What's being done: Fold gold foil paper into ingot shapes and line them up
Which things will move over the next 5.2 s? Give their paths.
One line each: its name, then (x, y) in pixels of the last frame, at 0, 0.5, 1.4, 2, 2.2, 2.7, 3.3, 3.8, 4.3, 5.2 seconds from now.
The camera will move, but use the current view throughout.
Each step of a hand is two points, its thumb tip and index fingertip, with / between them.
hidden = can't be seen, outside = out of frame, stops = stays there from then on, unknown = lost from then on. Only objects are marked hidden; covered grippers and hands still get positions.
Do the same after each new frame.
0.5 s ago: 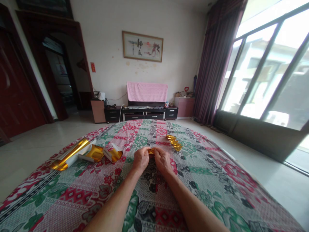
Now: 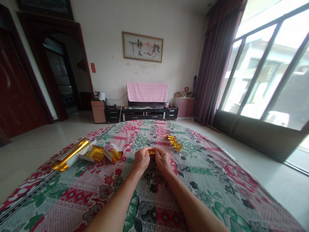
right hand: (157, 150)/(151, 149) (156, 150)/(152, 149) (156, 150)/(151, 151) (155, 150)/(151, 151) (156, 150)/(151, 151) (156, 149)/(151, 152) (156, 149)/(152, 151) (156, 150)/(151, 153) (157, 149)/(154, 146) (156, 151)/(155, 143)

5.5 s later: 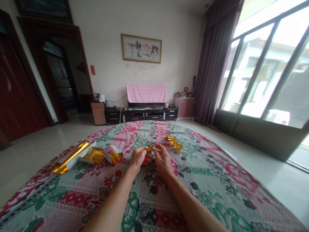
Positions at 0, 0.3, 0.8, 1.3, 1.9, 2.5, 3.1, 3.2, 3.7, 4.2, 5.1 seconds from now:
gold foil ingot: (150, 150) (151, 152) (169, 150) (177, 151) (177, 150) (178, 150) (178, 150) (178, 150) (178, 150) (178, 149) (162, 156)
left hand: (145, 152)/(149, 149) (147, 152)/(150, 151) (149, 146)/(150, 150) (151, 151)/(153, 155) (152, 155)/(154, 155) (153, 155)/(155, 155) (153, 155)/(155, 155) (153, 156)/(155, 155) (153, 156)/(155, 155) (153, 155)/(155, 155) (157, 152)/(159, 149)
right hand: (158, 151)/(155, 145) (156, 155)/(151, 151) (174, 152)/(170, 150) (183, 152)/(179, 151) (184, 152)/(180, 151) (184, 151)/(180, 150) (184, 151)/(180, 150) (185, 151)/(180, 150) (184, 151)/(180, 150) (183, 151)/(180, 150) (163, 156)/(163, 155)

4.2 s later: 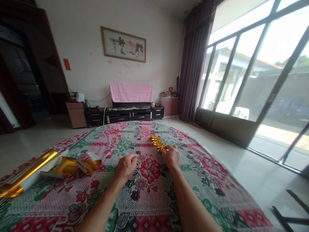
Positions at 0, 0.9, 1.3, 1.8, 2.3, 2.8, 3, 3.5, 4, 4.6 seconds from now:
gold foil ingot: (161, 149) (144, 158) (147, 156) (142, 157) (140, 157) (155, 149) (163, 148) stops
left hand: (136, 158)/(138, 157) (139, 154)/(142, 150) (142, 159)/(142, 158) (136, 160)/(137, 160) (134, 160)/(137, 160) (136, 159)/(137, 152) (136, 159)/(137, 153) stops
right hand: (166, 150)/(163, 149) (145, 158)/(145, 157) (145, 157)/(144, 157) (148, 152)/(145, 149) (143, 158)/(139, 158) (155, 151)/(153, 152) (167, 147)/(165, 147) (166, 151)/(163, 151) stops

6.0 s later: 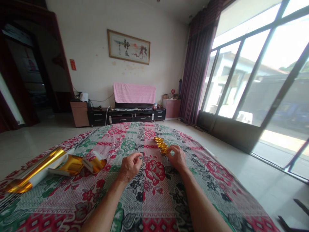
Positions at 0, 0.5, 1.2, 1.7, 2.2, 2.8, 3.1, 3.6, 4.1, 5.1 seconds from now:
gold foil sheet: (96, 165) (96, 165) (102, 162) (106, 158) (112, 154) (112, 153) (111, 153) (107, 153) (103, 156) (96, 161)
curled gold foil sheet with white back: (70, 165) (70, 165) (70, 165) (70, 165) (70, 165) (70, 165) (70, 165) (70, 165) (70, 165) (59, 170)
left hand: (140, 160)/(143, 156) (129, 156)/(132, 153) unknown
right hand: (169, 153)/(167, 151) (147, 161)/(141, 161) (111, 161)/(111, 158) (110, 156)/(108, 155) (114, 149)/(113, 149) (118, 147)/(119, 152) (118, 147)/(118, 148) (112, 153)/(113, 154) (107, 155)/(107, 155) (101, 157)/(101, 157)

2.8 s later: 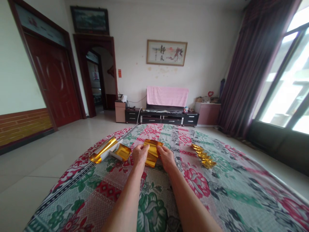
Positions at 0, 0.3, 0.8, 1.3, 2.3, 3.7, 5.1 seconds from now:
gold foil sheet: (153, 151) (152, 151) (148, 150) (145, 151) (139, 154) (158, 151) (158, 151)
curled gold foil sheet with white back: (122, 152) (122, 152) (122, 152) (122, 152) (116, 154) (122, 151) (122, 151)
left hand: (147, 145)/(148, 149) (146, 145)/(146, 149) (141, 144)/(140, 144) (136, 147)/(134, 141) (128, 145)/(126, 134) (152, 152)/(156, 147) (159, 150)/(160, 151)
right hand: (158, 146)/(158, 151) (158, 146)/(157, 147) (152, 151)/(152, 152) (147, 151)/(147, 151) (143, 152)/(143, 151) (163, 149)/(160, 147) (164, 143)/(162, 144)

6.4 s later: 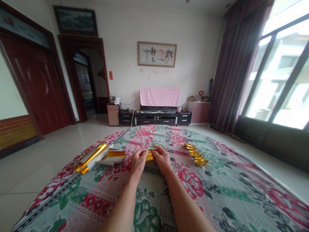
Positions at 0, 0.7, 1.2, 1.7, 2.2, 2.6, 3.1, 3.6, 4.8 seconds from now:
gold foil sheet: (150, 155) (156, 156) (159, 153) (159, 153) (160, 154) (160, 154) (160, 157) stops
left hand: (147, 150)/(148, 151) (153, 151)/(153, 152) (157, 148)/(157, 150) (157, 149)/(157, 150) (157, 149)/(157, 151) (157, 149)/(158, 151) (155, 153)/(156, 156) (156, 154)/(157, 153) (156, 162)/(158, 156)
right hand: (153, 150)/(153, 146) (161, 151)/(161, 148) (165, 150)/(164, 147) (164, 150)/(163, 148) (165, 149)/(164, 149) (167, 150)/(165, 150) (166, 154)/(164, 154) (166, 155)/(164, 155) (164, 162)/(163, 158)

